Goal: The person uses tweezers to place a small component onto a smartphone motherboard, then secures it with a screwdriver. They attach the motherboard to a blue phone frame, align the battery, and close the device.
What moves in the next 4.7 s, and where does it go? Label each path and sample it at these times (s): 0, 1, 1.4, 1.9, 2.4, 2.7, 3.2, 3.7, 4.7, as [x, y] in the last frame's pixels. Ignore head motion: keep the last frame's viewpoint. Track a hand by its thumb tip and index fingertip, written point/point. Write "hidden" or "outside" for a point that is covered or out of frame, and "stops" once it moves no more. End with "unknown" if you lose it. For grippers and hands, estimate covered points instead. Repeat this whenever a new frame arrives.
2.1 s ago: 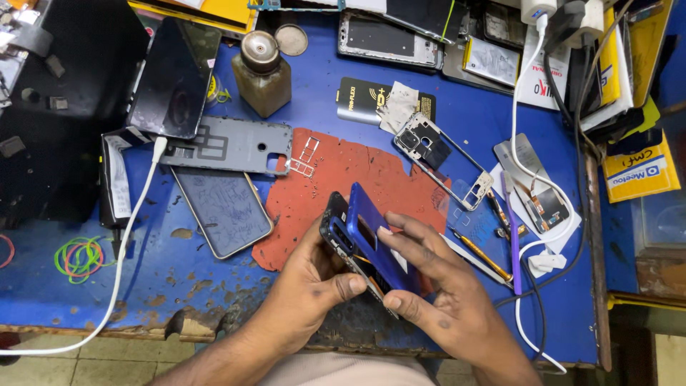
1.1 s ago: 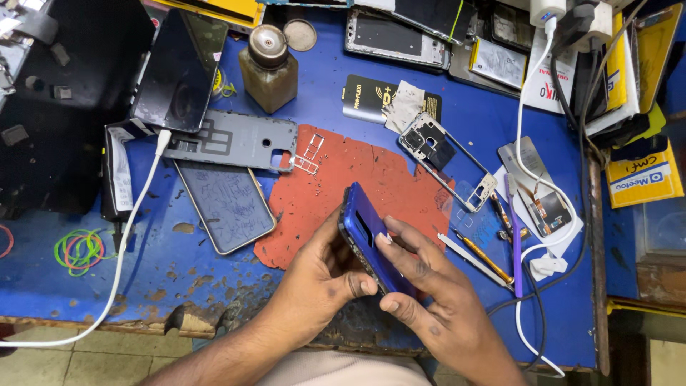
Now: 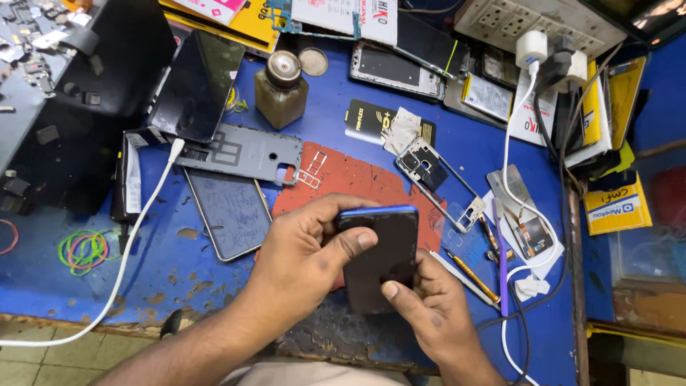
blue smartphone: [381, 257] [398, 270] [407, 257] [380, 279] [386, 266] [404, 297] [413, 294] [377, 283] [353, 283]
left hand: [369, 238]/[376, 215] [402, 282]/[401, 242] [361, 268]/[378, 246] [341, 281]/[354, 258] [345, 263]/[355, 242] [362, 283]/[391, 264] [388, 298]/[408, 257] [348, 288]/[355, 266] [344, 277]/[345, 261]
right hand: [389, 286]/[387, 258] [403, 281]/[415, 251] [444, 264]/[459, 240] [404, 292]/[411, 271] [415, 282]/[423, 260] [403, 296]/[419, 277] [419, 296]/[431, 287] [400, 301]/[401, 277] [355, 311]/[377, 263]

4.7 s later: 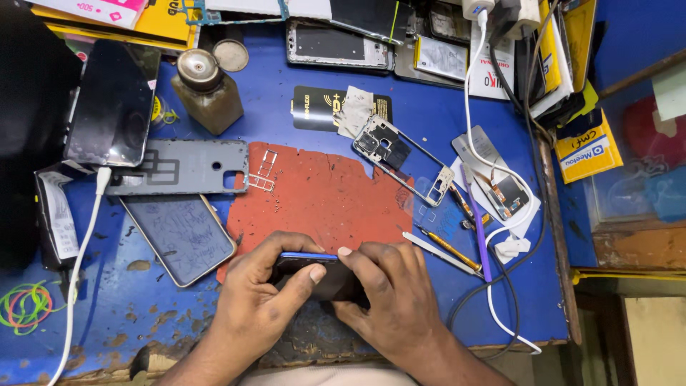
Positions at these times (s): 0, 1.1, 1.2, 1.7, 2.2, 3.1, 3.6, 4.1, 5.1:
blue smartphone: [327, 276] [347, 206] [343, 208] [343, 223] [343, 223] [344, 224] [341, 224] [343, 224] [354, 198]
left hand: [316, 272]/[315, 254] [336, 202]/[337, 179] [335, 200]/[332, 177] [312, 237]/[335, 187] [311, 237]/[336, 195] [311, 237]/[336, 196] [311, 237]/[335, 196] [311, 236]/[336, 197] [301, 206]/[311, 178]
right hand: [337, 302]/[344, 253] [371, 236]/[369, 177] [359, 234]/[356, 177] [363, 253]/[362, 194] [360, 252]/[362, 194] [359, 254]/[359, 195] [357, 256]/[358, 195] [358, 251]/[360, 194] [395, 216]/[395, 192]

